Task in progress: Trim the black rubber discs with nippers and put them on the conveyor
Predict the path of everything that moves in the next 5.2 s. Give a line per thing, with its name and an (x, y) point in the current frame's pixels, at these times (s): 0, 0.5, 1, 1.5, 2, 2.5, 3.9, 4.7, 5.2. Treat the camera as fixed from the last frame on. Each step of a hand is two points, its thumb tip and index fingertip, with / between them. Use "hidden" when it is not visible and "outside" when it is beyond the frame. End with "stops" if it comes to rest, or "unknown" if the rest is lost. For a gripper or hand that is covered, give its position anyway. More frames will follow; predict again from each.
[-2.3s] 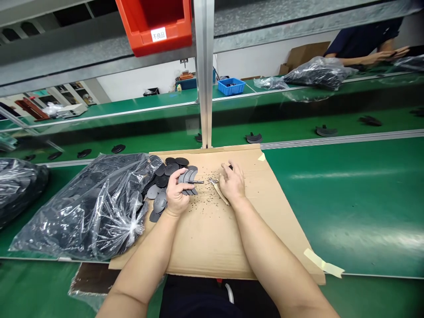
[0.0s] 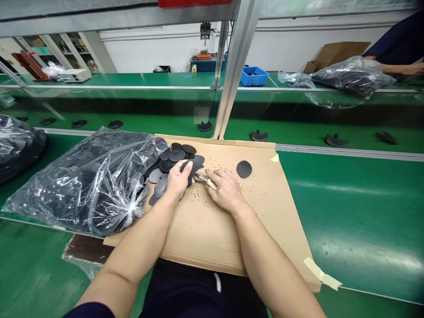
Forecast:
cream-handled nippers: (209, 181) (210, 185) (215, 185) (211, 182) (212, 183) (215, 191) (216, 184) (217, 176) (214, 182)
curved black part with stem: (191, 169) (195, 171) (194, 169) (194, 168) (196, 170) (199, 175) (200, 165) (200, 160) (196, 161)
left hand: (193, 161)/(192, 162) (197, 165)/(196, 166) (193, 162)/(193, 165) (195, 162)/(194, 164) (198, 165)/(196, 168) (199, 171)/(199, 173) (202, 170)/(198, 168) (194, 161)/(204, 174) (202, 175)/(198, 173)
right hand: (209, 184)/(205, 171) (215, 191)/(201, 179) (213, 193)/(203, 180) (216, 186)/(208, 172) (217, 187)/(209, 178) (221, 202)/(204, 193) (219, 189)/(211, 181) (221, 181)/(217, 166) (215, 188)/(208, 173)

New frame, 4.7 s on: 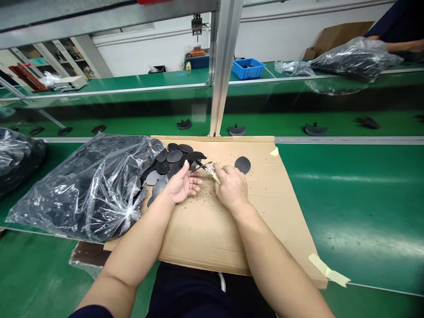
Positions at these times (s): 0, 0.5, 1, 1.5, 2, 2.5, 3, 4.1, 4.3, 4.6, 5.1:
cream-handled nippers: (213, 174) (211, 181) (214, 179) (213, 182) (210, 181) (211, 182) (214, 187) (225, 181) stops
curved black part with stem: (195, 159) (191, 161) (200, 155) (196, 161) (193, 165) (198, 168) (198, 171) (169, 154) (170, 159) (167, 157) (180, 162)
black rubber disc: (195, 175) (199, 177) (198, 178) (192, 185) stops
left hand: (189, 160)/(200, 173) (198, 175)/(194, 172) (193, 175)/(195, 167) (183, 162)/(184, 161) (191, 163)/(190, 171) (196, 167)/(196, 176) (194, 171)/(194, 177) (170, 157)/(170, 156) (171, 158)/(172, 158) (169, 157)/(170, 157) (180, 162)/(183, 159)
right hand: (218, 179)/(213, 164) (212, 187)/(205, 171) (213, 189)/(203, 177) (217, 191)/(205, 178) (213, 186)/(207, 170) (217, 188)/(209, 178) (218, 196)/(203, 185) (198, 176)/(198, 175) (194, 176)/(195, 179) (185, 161)/(184, 162) (123, 101)/(122, 67)

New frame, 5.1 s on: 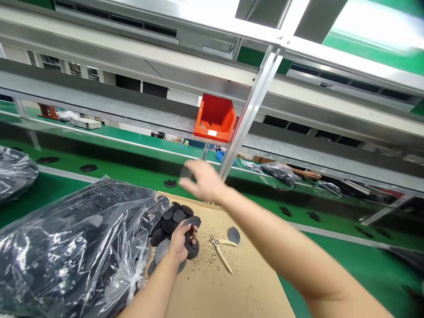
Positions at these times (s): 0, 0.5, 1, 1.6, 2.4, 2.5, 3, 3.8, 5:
curved black part with stem: (191, 223) (196, 236) (234, 235) (343, 294) hidden hidden hidden hidden hidden
black rubber disc: (234, 235) (234, 235) (234, 235) (234, 235) (234, 235) (232, 235) (216, 242) (228, 237) (226, 238)
curved black part with stem: (170, 184) (170, 184) (170, 184) (170, 184) (170, 184) (170, 184) (170, 184) (166, 181) (214, 234)
left hand: (193, 224)/(193, 221) (197, 237)/(204, 228) (203, 233)/(211, 238) (208, 235)/(207, 236) (204, 233)/(203, 231) (206, 234)/(203, 231) (215, 242)/(210, 242) (182, 185)/(176, 183) (222, 232)/(217, 229)
right hand: (184, 178)/(187, 161) (192, 245)/(197, 232) (230, 234)/(229, 236) (359, 282)/(363, 287) (240, 237)/(244, 235) (232, 237)/(236, 238) (219, 247)/(217, 253) (229, 237)/(226, 234) (230, 237)/(228, 237)

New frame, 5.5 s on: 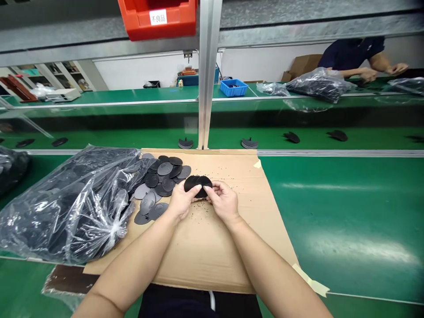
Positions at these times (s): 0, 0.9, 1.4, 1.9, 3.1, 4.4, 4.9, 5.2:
cream-handled nippers: (213, 194) (213, 194) (213, 194) (213, 194) (213, 194) (205, 188) stops
black rubber disc: (205, 186) (207, 186) (204, 187) (208, 186) (203, 194) (185, 183) stops
left hand: (202, 185)/(198, 180) (192, 180)/(195, 180) (196, 183)/(197, 181) (191, 180)/(194, 182) (201, 193)/(200, 188) (188, 179)/(186, 176) stops
right hand: (205, 186)/(208, 186) (211, 184)/(214, 184) (207, 186)/(210, 185) (211, 184)/(215, 184) (203, 194)/(210, 204) (203, 194)/(203, 181) stops

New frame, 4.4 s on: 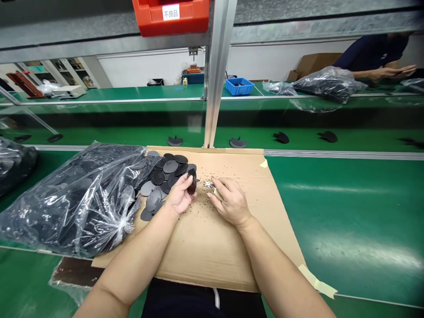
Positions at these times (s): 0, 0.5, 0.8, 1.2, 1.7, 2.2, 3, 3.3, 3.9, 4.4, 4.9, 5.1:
cream-handled nippers: (211, 186) (210, 187) (210, 187) (222, 186) (206, 197) (205, 198) (204, 198) (205, 200) (204, 199) (204, 198) (216, 189) (219, 188)
black rubber disc: (192, 181) (193, 182) (194, 182) (201, 189) (191, 188) (193, 189) (193, 190) (194, 190) (194, 190) (194, 190) (183, 184) (178, 183)
curved black part with stem: (189, 179) (189, 180) (190, 181) (194, 186) (188, 190) (189, 192) (190, 192) (190, 192) (191, 192) (191, 192) (179, 186) (174, 185)
left hand: (195, 177)/(193, 174) (197, 178)/(194, 174) (197, 179)/(195, 174) (202, 186)/(198, 175) (195, 179)/(195, 177) (196, 179)/(196, 178) (195, 180)/(195, 179) (196, 180)/(196, 179) (196, 180)/(196, 179) (196, 181)/(195, 179) (186, 176)/(190, 175) (184, 174)/(189, 172)
right hand: (210, 193)/(210, 179) (211, 192)/(210, 181) (214, 191)/(208, 182) (211, 190)/(211, 183) (206, 200)/(199, 190) (207, 200)/(201, 189) (210, 201)/(202, 193) (207, 202)/(201, 191) (208, 202)/(202, 192) (210, 201)/(202, 194) (213, 191)/(211, 177) (215, 189)/(213, 177)

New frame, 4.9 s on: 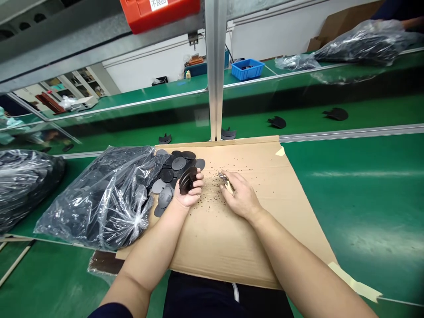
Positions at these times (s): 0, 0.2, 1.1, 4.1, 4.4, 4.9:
cream-handled nippers: (226, 183) (229, 182) (227, 182) hidden (224, 162) (234, 179)
black rubber disc: (189, 180) (185, 179) hidden (124, 140) stops
curved black part with stem: (185, 183) (181, 182) hidden (123, 141) stops
curved black part with stem: (165, 139) (165, 139) (165, 139) (120, 156) (152, 176) (200, 188)
black rubber disc: hidden hidden hidden hidden (209, 171) (217, 185)
left hand: (194, 173)/(198, 171) (192, 170)/(196, 168) (149, 136)/(145, 130) (159, 148)/(156, 149) (178, 167)/(178, 164) (216, 185)/(214, 177)

